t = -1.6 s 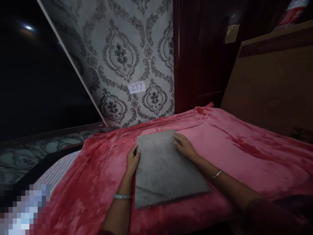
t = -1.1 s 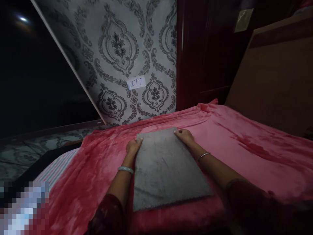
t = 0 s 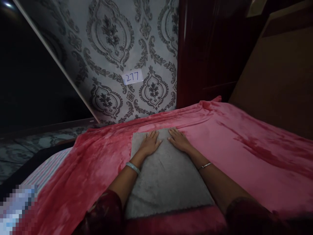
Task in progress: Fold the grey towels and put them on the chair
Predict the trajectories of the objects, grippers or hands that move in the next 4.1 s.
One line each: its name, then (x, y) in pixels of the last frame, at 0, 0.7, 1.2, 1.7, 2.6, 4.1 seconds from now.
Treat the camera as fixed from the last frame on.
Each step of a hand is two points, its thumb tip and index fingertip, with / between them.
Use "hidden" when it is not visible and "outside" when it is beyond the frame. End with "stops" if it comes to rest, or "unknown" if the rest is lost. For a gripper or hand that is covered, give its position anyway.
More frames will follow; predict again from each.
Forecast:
grey towel: (161, 170) (166, 169) (165, 167) (165, 168) (167, 166) (164, 169)
left hand: (162, 141)/(160, 134) (156, 130)/(156, 130) (155, 131)/(156, 130) (155, 131)/(156, 130) (156, 131)/(157, 131) (141, 132)/(140, 136)
right hand: (167, 139)/(167, 131) (173, 134)/(174, 127) (173, 134)/(172, 127) (172, 130)/(168, 126) (168, 130)/(165, 127) (171, 128)/(170, 128)

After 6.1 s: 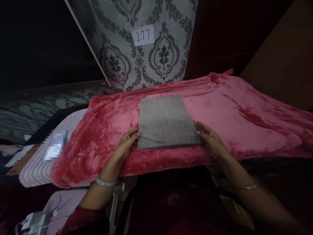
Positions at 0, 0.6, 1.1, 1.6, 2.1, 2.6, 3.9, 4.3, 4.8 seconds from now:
grey towel: (165, 121) (166, 119) (165, 120) (165, 120) (164, 117) (166, 113) (163, 130) (162, 129) (159, 128)
left hand: (141, 133)/(141, 130) (147, 132)/(139, 122) (138, 134)/(141, 127) (138, 141)/(143, 132) (141, 133)/(144, 127) (146, 125)/(147, 115) (138, 105)/(135, 109) (135, 105)/(137, 110) (141, 114)/(138, 107)
right hand: (195, 131)/(194, 122) (192, 131)/(190, 120) (198, 131)/(190, 126) (199, 136)/(188, 125) (188, 143)/(175, 132) (163, 129)/(151, 118) (185, 104)/(181, 110) (181, 106)/(181, 101) (164, 115)/(163, 104)

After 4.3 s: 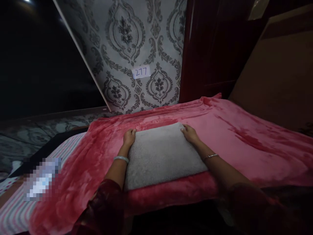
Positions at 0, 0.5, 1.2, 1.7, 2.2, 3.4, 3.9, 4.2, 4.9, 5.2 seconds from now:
left hand: (135, 129)/(137, 134) (141, 138)/(138, 132) (145, 141)/(143, 134) (142, 162)/(143, 151) (143, 163)/(143, 151) (133, 167)/(135, 158) (147, 188)/(150, 175) (146, 189)/(150, 177) (140, 191)/(141, 184) (138, 191)/(140, 185)
right hand: (180, 130)/(179, 125) (163, 140)/(162, 129) (177, 134)/(178, 126) (147, 174)/(144, 158) (201, 161)/(198, 147) (153, 152)/(144, 145) (133, 147)/(129, 140) (133, 141)/(131, 135) (153, 162)/(150, 150) (146, 191)/(141, 172)

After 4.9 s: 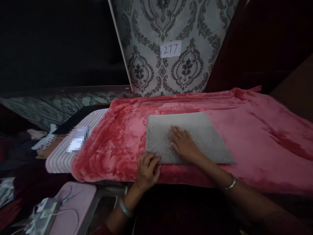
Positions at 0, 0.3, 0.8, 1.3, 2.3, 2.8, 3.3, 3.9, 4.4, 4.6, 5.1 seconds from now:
left hand: (158, 164)/(159, 158) (156, 164)/(158, 160) (155, 150)/(157, 147) (169, 120)/(165, 115) stops
right hand: (171, 143)/(168, 132) (162, 165)/(158, 149) (218, 150)/(219, 137) (171, 138)/(169, 126) (184, 120)/(185, 113) (196, 118)/(197, 112) (200, 119)/(200, 113) (200, 120)/(200, 112) (193, 126)/(195, 113) (180, 147)/(178, 132) (214, 140)/(216, 128)

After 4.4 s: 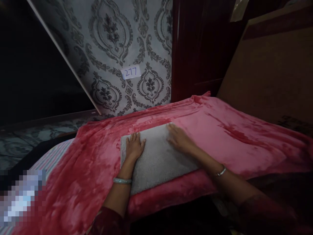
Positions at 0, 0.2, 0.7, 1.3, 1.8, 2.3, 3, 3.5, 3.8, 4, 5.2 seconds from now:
right hand: (166, 140)/(165, 127) (158, 167)/(154, 151) (186, 150)/(186, 137) (175, 176)/(172, 157) (192, 170)/(185, 154) (198, 164)/(191, 149) (198, 160)/(190, 146) (194, 157)/(185, 150) (194, 156)/(185, 148) stops

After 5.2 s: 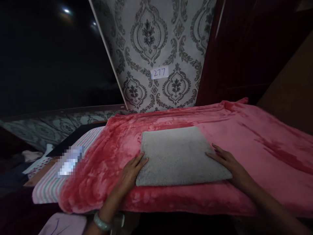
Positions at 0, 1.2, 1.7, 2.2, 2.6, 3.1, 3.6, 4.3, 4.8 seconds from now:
grey towel: (178, 157) (175, 159) (174, 159) (174, 159) (171, 157) (171, 157) (173, 155) (177, 159) (177, 161)
left hand: (137, 170)/(147, 159) (147, 141)/(147, 141) (148, 142)/(148, 141) (148, 142)/(147, 140) (148, 140)/(144, 134) (163, 161)/(161, 148) (163, 160)/(162, 147) (167, 170)/(164, 155) (169, 146)/(164, 136)

